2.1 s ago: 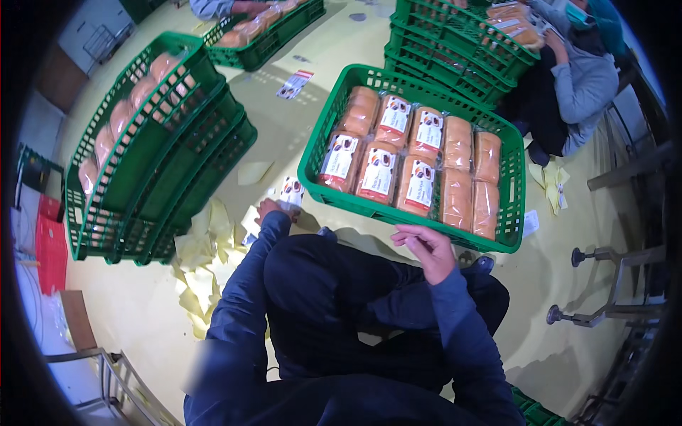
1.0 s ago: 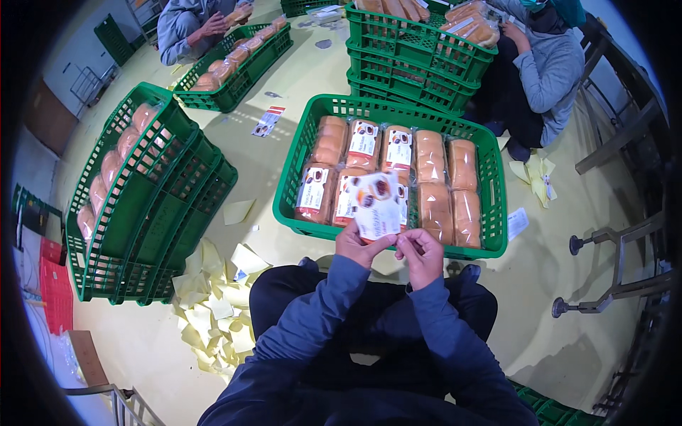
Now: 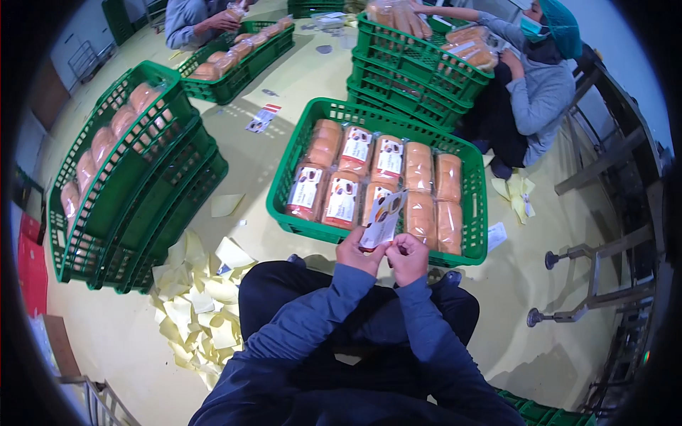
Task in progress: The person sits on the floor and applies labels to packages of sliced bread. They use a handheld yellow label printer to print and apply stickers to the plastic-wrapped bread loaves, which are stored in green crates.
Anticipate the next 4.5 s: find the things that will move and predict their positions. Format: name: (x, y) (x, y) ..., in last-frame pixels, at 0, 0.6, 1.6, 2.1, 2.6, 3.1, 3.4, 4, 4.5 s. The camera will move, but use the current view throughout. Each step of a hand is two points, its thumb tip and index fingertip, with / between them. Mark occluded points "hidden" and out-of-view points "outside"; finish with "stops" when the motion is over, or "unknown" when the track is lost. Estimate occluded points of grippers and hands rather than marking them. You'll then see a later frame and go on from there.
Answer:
printed bread label: (383, 219) (374, 204) (307, 213) (180, 200) (361, 159) (347, 140) (337, 138) (329, 143) (329, 143)
left hand: (387, 243)/(378, 230) (389, 238)/(350, 201) (280, 205)/(281, 200) (206, 250)/(198, 244) (325, 284)/(319, 258) (330, 296)/(327, 269) (332, 295)/(328, 269) (330, 263)/(319, 241) (386, 207)/(371, 190)
right hand: (389, 246)/(390, 245) (396, 242)/(392, 240) (396, 215)/(392, 215) (262, 204)/(252, 214) (377, 147)/(375, 138) (347, 129)/(347, 124) (325, 145)/(331, 131) (432, 256)/(432, 243) (441, 265)/(439, 254)

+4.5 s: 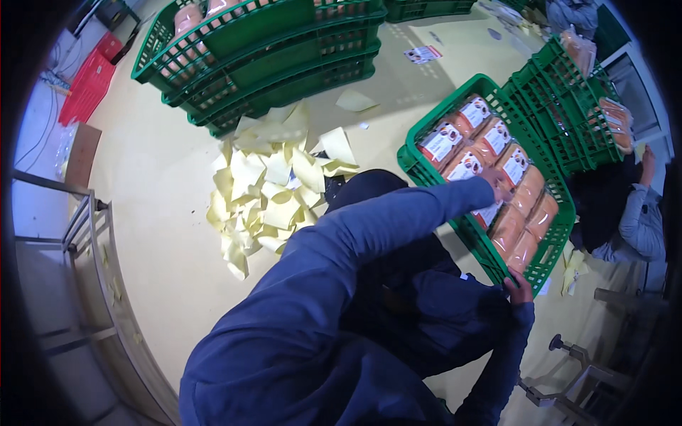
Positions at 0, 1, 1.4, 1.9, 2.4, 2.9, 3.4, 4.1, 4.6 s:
yellow backing paper: (356, 101) (372, 103) (354, 123) hidden hidden hidden hidden hidden hidden
left hand: (507, 200)/(500, 179) (378, 127)/(380, 110) (364, 130)/(367, 127) (290, 233)/(291, 210) (271, 227)/(264, 209) (291, 246)/(287, 222) (385, 147)/(382, 127) (399, 96)/(398, 94) outside
right hand: (505, 280)/(507, 270) (501, 281)/(510, 270) (493, 270)/(502, 274) (501, 264)/(513, 260) (533, 164)/(533, 150) (441, 54)/(445, 50) (427, 102)/(438, 108) (487, 156)/(500, 148) (481, 178)/(493, 172)

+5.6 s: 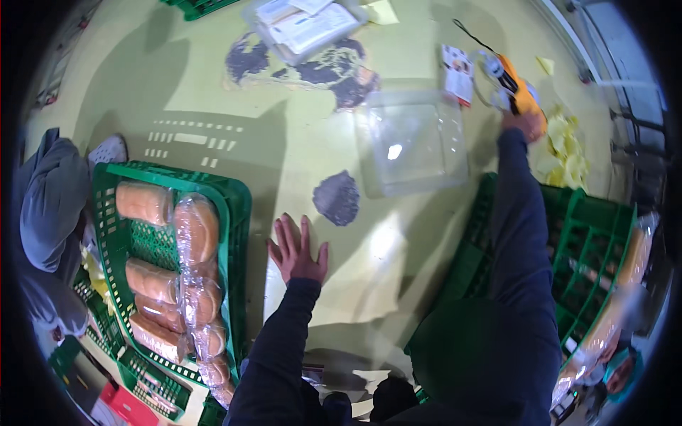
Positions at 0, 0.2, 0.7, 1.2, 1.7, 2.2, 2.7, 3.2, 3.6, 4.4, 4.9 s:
yellow handheld label gun: (517, 92) (498, 86) (472, 98) (487, 98) outside outside outside outside outside outside outside
left hand: (324, 245)/(304, 217) (317, 248)/(296, 222) (316, 244)/(295, 218) (330, 227)/(307, 203) (353, 409)/outside outside outside outside outside outside outside
right hand: (505, 109)/(530, 112) (480, 108)/(503, 112) (462, 129)/(500, 115) (473, 64)/(504, 70) outside/(376, 395) outside outside outside outside outside outside

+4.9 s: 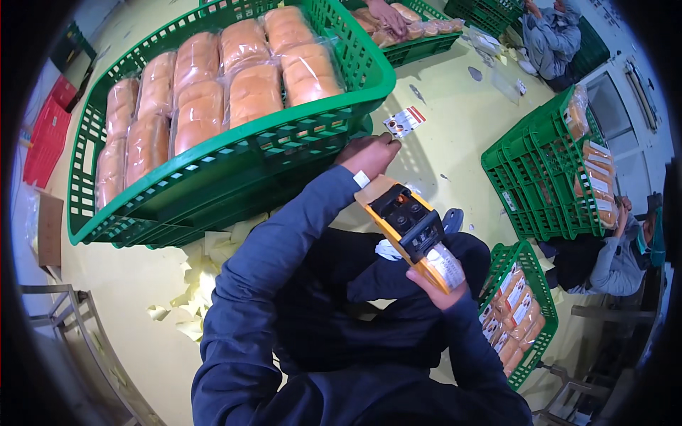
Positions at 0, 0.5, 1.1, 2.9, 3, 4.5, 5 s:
yellow handheld label gun: (410, 229) (432, 234) (461, 218) (483, 226) (479, 222) (430, 237) (443, 250)
left hand: (385, 160)/(387, 153) (389, 171)/(391, 160) (395, 172)/(415, 153) (413, 177)/(437, 143) (412, 176)/(435, 141) (404, 166)/(400, 161) (395, 143)/(401, 138)
right hand: (410, 276)/(417, 258) (426, 278)/(434, 262) (445, 274)/(453, 253) (458, 278)/(460, 261) (456, 278)/(459, 260) (408, 291)/(410, 277) (418, 292)/(414, 289)

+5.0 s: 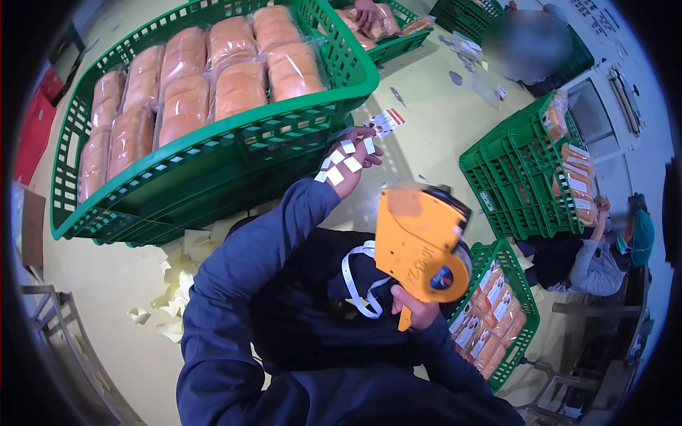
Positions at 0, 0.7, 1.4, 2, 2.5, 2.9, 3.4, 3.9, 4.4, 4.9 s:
yellow handheld label gun: (420, 245) (399, 250) (445, 173) stops
stack of printed bread labels: (385, 122) (385, 122) (385, 122) (378, 123) (367, 166) (358, 182) (351, 187) (365, 187) (411, 181) (402, 191)
left hand: (371, 141)/(377, 137) (371, 150)/(373, 153) (377, 217)/(397, 192) (375, 227)/(397, 198) (369, 201)/(368, 192) (346, 188)/(337, 186) (338, 193)/(328, 193) (355, 191)/(338, 190) (387, 196)/(378, 155) (372, 218)/(392, 177)
right hand: (397, 288)/(392, 285) (392, 295)/(389, 290) (451, 198)/(459, 192) (377, 131)/(399, 116) (373, 167)/(385, 157) (361, 184)/(371, 181) (359, 188)/(371, 188) (367, 186)/(375, 183) (407, 183)/(399, 152) (419, 163)/(419, 158)

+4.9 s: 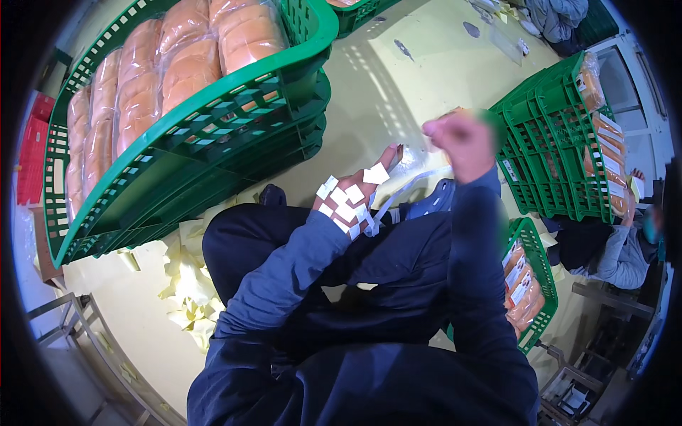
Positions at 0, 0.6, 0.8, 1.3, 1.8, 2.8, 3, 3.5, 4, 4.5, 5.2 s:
stack of printed bread labels: (396, 185) (387, 191) (387, 179) (365, 156) (353, 157) (391, 167) (389, 166) (391, 154) (378, 161) (365, 155) (384, 184)
left hand: (369, 202)/(392, 152) (380, 208)/(386, 166) (375, 192)/(373, 152) (358, 168)/(365, 158) (351, 159)/(354, 158) (389, 190)/(352, 156) (386, 188)/(349, 153) (379, 176)/(340, 143) (367, 167)/(371, 143) (359, 154)/(344, 121) (377, 196)/(356, 127)
right hand: (425, 135)/(425, 127) (393, 173)/(394, 169) (402, 160)/(402, 157) (390, 162)/(392, 158) (404, 162)/(406, 155) (387, 168)/(390, 162) (380, 166)/(387, 142) (379, 150)/(411, 117) (378, 152)/(395, 124) (433, 132)/(430, 118) (421, 126)/(413, 117)

